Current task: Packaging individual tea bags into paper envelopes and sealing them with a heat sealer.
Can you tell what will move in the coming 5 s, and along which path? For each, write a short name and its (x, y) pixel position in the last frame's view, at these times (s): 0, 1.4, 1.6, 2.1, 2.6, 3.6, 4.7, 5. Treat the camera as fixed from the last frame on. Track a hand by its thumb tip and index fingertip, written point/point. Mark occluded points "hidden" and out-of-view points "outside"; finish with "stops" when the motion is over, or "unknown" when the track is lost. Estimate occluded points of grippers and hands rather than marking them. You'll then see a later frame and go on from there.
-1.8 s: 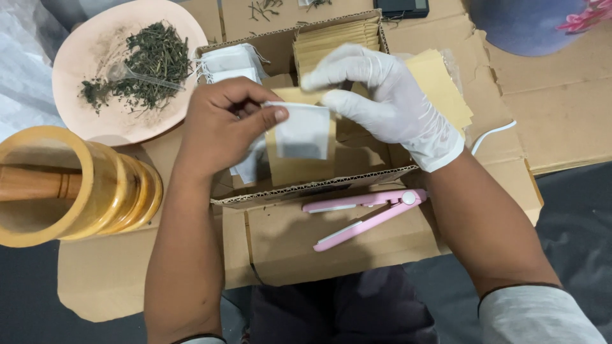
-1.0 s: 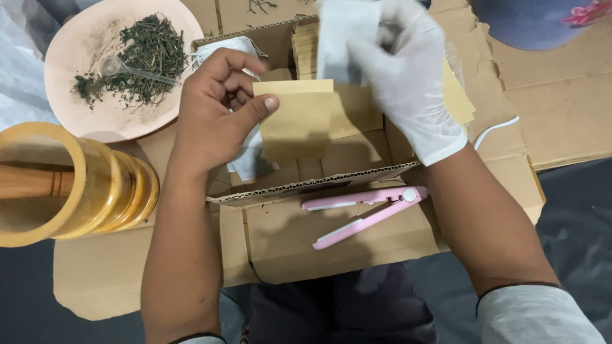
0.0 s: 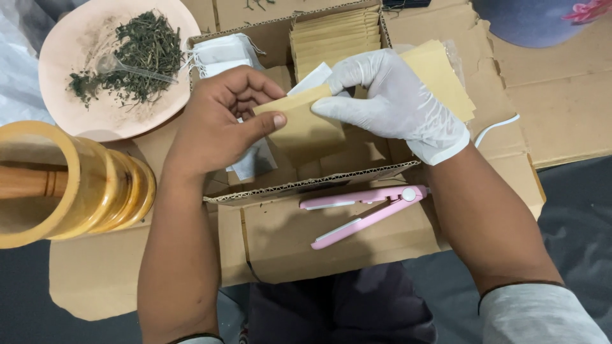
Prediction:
brown paper envelope: (301, 124) (298, 130) (299, 128) (299, 127) (299, 129) (301, 132) (291, 139) (290, 138)
left hand: (287, 117)/(280, 99) (287, 114)/(276, 100) (288, 111)/(276, 97) (287, 109)/(274, 99) (286, 103)/(270, 100) (289, 109)/(278, 101) (296, 127)/(274, 106) (293, 124)/(291, 113)
right hand: (315, 107)/(318, 104) (311, 123)/(308, 122) (310, 122)/(314, 125) (310, 120)/(317, 127) (311, 121)/(314, 124) (311, 125)/(318, 128) (310, 132)/(318, 134) (309, 125)/(305, 123)

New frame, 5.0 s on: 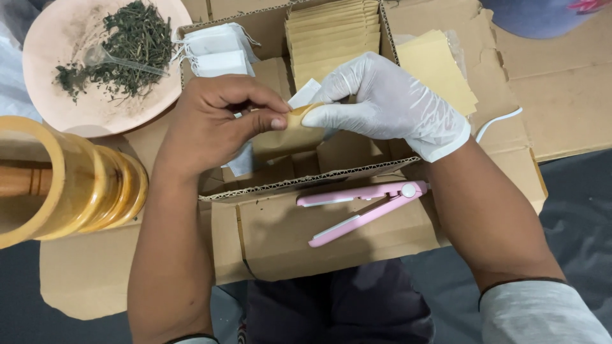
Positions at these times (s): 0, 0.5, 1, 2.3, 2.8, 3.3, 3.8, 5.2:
brown paper envelope: (285, 134) (285, 134) (285, 132) (277, 135) (281, 125) (278, 121) (277, 126) (285, 101)
white filled tea bag with drawstring: (308, 98) (308, 98) (308, 98) (316, 101) (328, 96) (329, 114) stops
left hand: (288, 119)/(286, 107) (289, 121)/(289, 113) (296, 145)/(278, 119) (284, 120)/(267, 107) (285, 116)/(267, 103) (285, 114)/(267, 101) (293, 126)/(278, 116) (277, 131)/(287, 75)
right hand: (305, 120)/(301, 118) (306, 119)/(305, 121) (306, 113)/(314, 123) (331, 104)/(315, 116) (348, 100)/(337, 122) (343, 77)/(330, 64) (293, 109)/(274, 84) (309, 100)/(311, 20)

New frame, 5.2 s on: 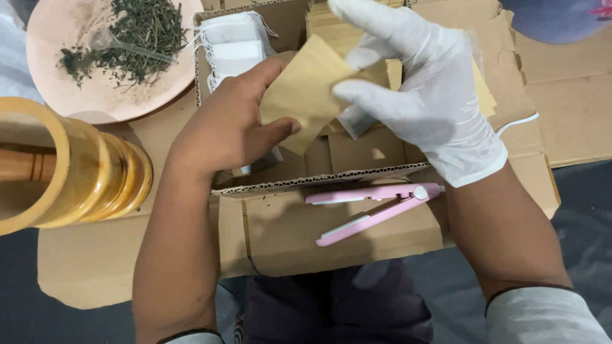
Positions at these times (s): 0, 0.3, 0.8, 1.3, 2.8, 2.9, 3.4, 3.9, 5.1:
brown paper envelope: (304, 94) (306, 108) (306, 105) (313, 87) (320, 116) (316, 110) (323, 106) (318, 131) (315, 108)
left hand: (292, 124)/(306, 66) (296, 131)/(308, 91) (296, 134)/(303, 101) (296, 129)/(312, 87) (297, 153)/(317, 82) (301, 149)/(323, 82) (294, 124)/(326, 92) (302, 173)/(325, 96) (314, 170)/(320, 69)
right hand: (331, 93)/(340, 7) (329, 127)/(323, 22) (326, 115)/outside (330, 85)/outside (319, 122)/(325, 19) (325, 107)/(328, 15) (337, 120)/(319, 29) (351, 119)/(309, 43) (352, 116)/(324, 32)

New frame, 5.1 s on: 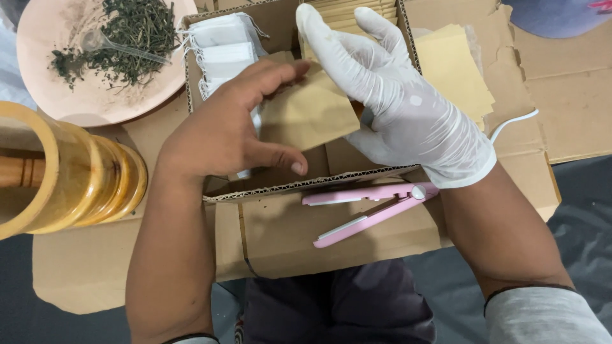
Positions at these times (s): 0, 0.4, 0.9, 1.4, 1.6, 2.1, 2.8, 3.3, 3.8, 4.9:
brown paper envelope: (309, 108) (309, 112) (313, 121) (312, 122) (315, 123) (309, 114) (318, 100) (306, 112) (311, 123) (308, 128)
left hand: (309, 172)/(314, 68) (311, 162)/(314, 77) (313, 170)/(318, 83) (314, 151)/(317, 96) (314, 167)/(318, 92) (313, 153)/(322, 93) (312, 150)/(304, 56) (301, 120)/(307, 72) (295, 122)/(288, 101) (292, 119)/(277, 105)
right hand: (347, 116)/(316, 31) (380, 115)/(308, 33) (381, 108)/(301, 45) (364, 119)/(302, 45) (329, 124)/(305, 39) (342, 118)/(305, 38) (322, 111)/(323, 18) (328, 125)/(326, 11) (332, 114)/(327, 6) (354, 121)/(369, 68)

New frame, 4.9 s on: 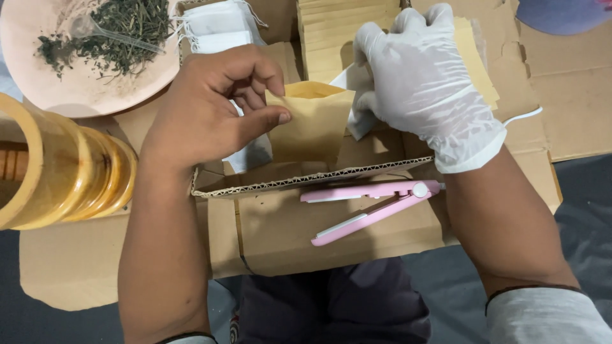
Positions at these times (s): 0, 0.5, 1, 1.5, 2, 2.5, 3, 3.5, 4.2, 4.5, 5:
brown paper envelope: (308, 122) (307, 121) (309, 120) (314, 119) (312, 121) (314, 120) (314, 115) (313, 115) (315, 113) stops
white filled tea bag with drawstring: (358, 100) (352, 73) (356, 37) (340, 42) (333, 47) (330, 56) (312, 65) (310, 68) (315, 77) (316, 76) (312, 80)
left hand: (292, 113)/(276, 97) (290, 112)/(275, 99) (293, 109)/(281, 98) (300, 106)/(296, 96) (304, 109)/(301, 89) (305, 114)/(268, 69) (302, 108)/(264, 51) (302, 108)/(265, 51) (299, 108)/(267, 54) stops
right hand: (355, 116)/(371, 60) (355, 73)/(358, 63) (363, 18)/(395, 27) (352, 32)/(380, 14) (341, 42)/(388, 23) (331, 58)/(376, 23) (342, 54)/(378, 14) (339, 67)/(353, 53) (337, 71)/(354, 63) (340, 67)/(355, 60) (335, 73)/outside

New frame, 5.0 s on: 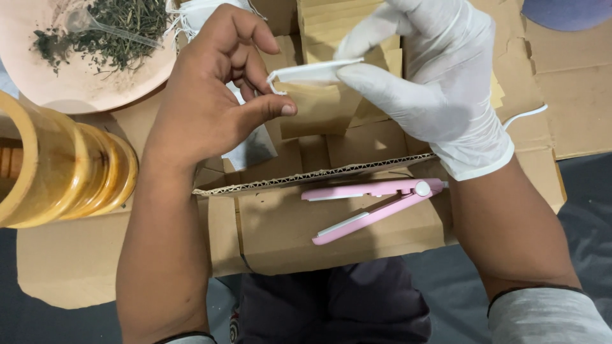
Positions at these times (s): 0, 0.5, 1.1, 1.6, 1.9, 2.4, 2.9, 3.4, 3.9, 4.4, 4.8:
brown paper envelope: (318, 108) (318, 108) (318, 107) (317, 106) (316, 104) (303, 101) (304, 100) (309, 111) (311, 103) (315, 103) (328, 107)
white filled tea bag with drawstring: (315, 75) (324, 66) (319, 73) (321, 68) (318, 67) (314, 57) (311, 64) (307, 69) (313, 82) (321, 87) (316, 108)
left hand: (303, 106)/(269, 50) (303, 104)/(267, 52) (301, 104)/(268, 52) (301, 103)/(269, 52) (303, 105)/(267, 51) (294, 97)/(256, 43) (296, 96)/(254, 44) (299, 108)/(270, 57) (289, 99)/(273, 65) (301, 103)/(281, 70) (301, 111)/(291, 83)
right hand: (338, 69)/outside (350, 62)/(368, 50) (341, 69)/outside (347, 57)/outside (341, 56)/outside (341, 50)/outside (336, 73)/(344, 5) (327, 93)/(318, 16) (331, 76)/(331, 75) (326, 106)/(317, 77) (318, 129)/(308, 119)

